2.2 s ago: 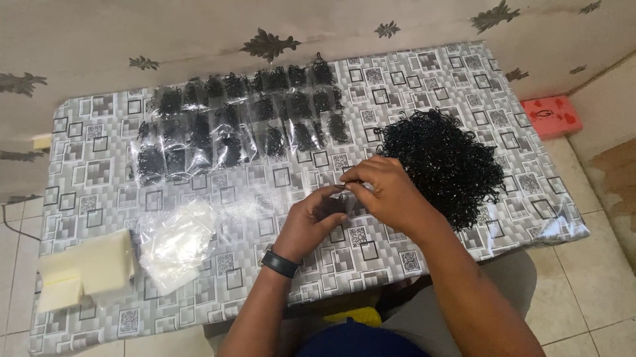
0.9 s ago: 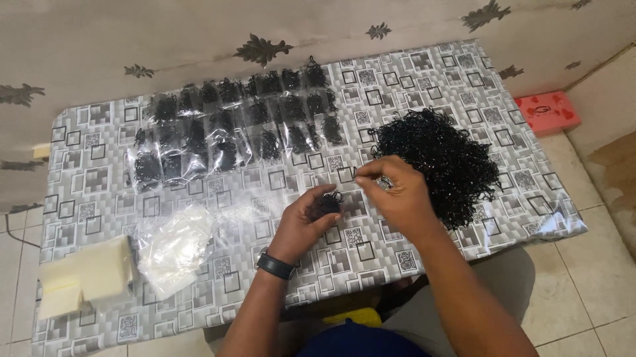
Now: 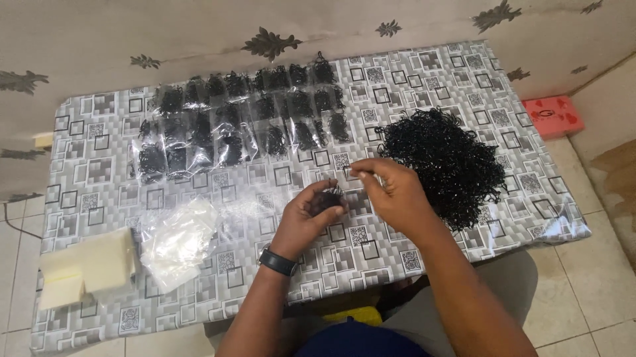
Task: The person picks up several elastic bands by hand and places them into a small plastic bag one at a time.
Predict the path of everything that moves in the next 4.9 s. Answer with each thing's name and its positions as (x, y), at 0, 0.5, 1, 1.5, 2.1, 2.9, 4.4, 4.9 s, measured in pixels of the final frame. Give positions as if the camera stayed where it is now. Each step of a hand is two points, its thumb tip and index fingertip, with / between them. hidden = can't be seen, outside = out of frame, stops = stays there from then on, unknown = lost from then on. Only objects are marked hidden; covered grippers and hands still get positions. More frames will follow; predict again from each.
left hand: (342, 211)/(334, 180) (333, 200)/(328, 179) (340, 211)/(331, 183) (342, 216)/(339, 186) (344, 214)/(337, 181) (329, 201)/(321, 177) (338, 214)/(332, 181) (343, 218)/(343, 181)
right hand: (365, 176)/(351, 172) (373, 188)/(365, 186) (395, 176)/(393, 172) (349, 186)/(343, 185) (352, 181)/(334, 181) (355, 208)/(348, 190) (389, 178)/(387, 177) (351, 186)/(349, 187)

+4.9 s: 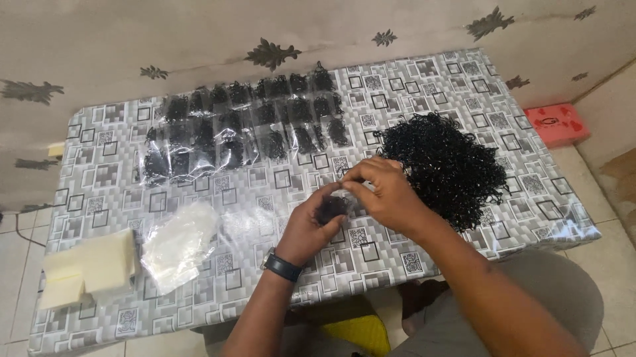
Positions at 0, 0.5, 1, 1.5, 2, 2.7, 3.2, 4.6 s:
small clear plastic bag of black elastic bands: (334, 207) (330, 205) (322, 197) (312, 199) (307, 198) (178, 133) (187, 126) (195, 132)
left hand: (341, 218)/(340, 181) (341, 217)/(336, 177) (334, 206)/(326, 177) (319, 197)/(318, 183) (314, 199)/(308, 181) (188, 139)/(172, 123) (191, 130)/(171, 108) (197, 253)/(188, 239)
right hand: (347, 185)/(346, 186) (355, 179)/(338, 175) (357, 201)/(352, 181) (371, 199)/(378, 185) (371, 200)/(377, 184) (369, 201)/(375, 184) (369, 199)/(373, 182) (416, 194)/(420, 185)

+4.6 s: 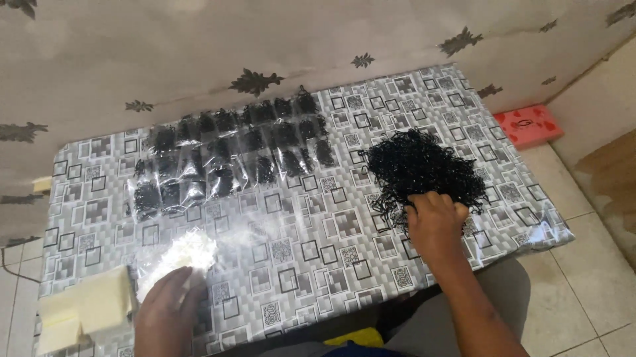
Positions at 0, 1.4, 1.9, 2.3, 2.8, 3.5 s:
small empty clear plastic bag: (187, 268) hidden hidden hidden hidden (339, 237)
pinch of black elastic bands: hidden hidden hidden (407, 185) (382, 200) (349, 227)
left hand: (199, 283)/(189, 268) (316, 226)/(318, 224) (315, 221)/(317, 220) (314, 221)/(318, 220) (319, 223)/(323, 221) (333, 227)/(336, 225)
right hand: (408, 209)/(411, 199) (407, 191)/(407, 182) (413, 185)/(408, 181) (399, 191)/(399, 180) (381, 209)/(379, 195) (346, 231)/(342, 226)

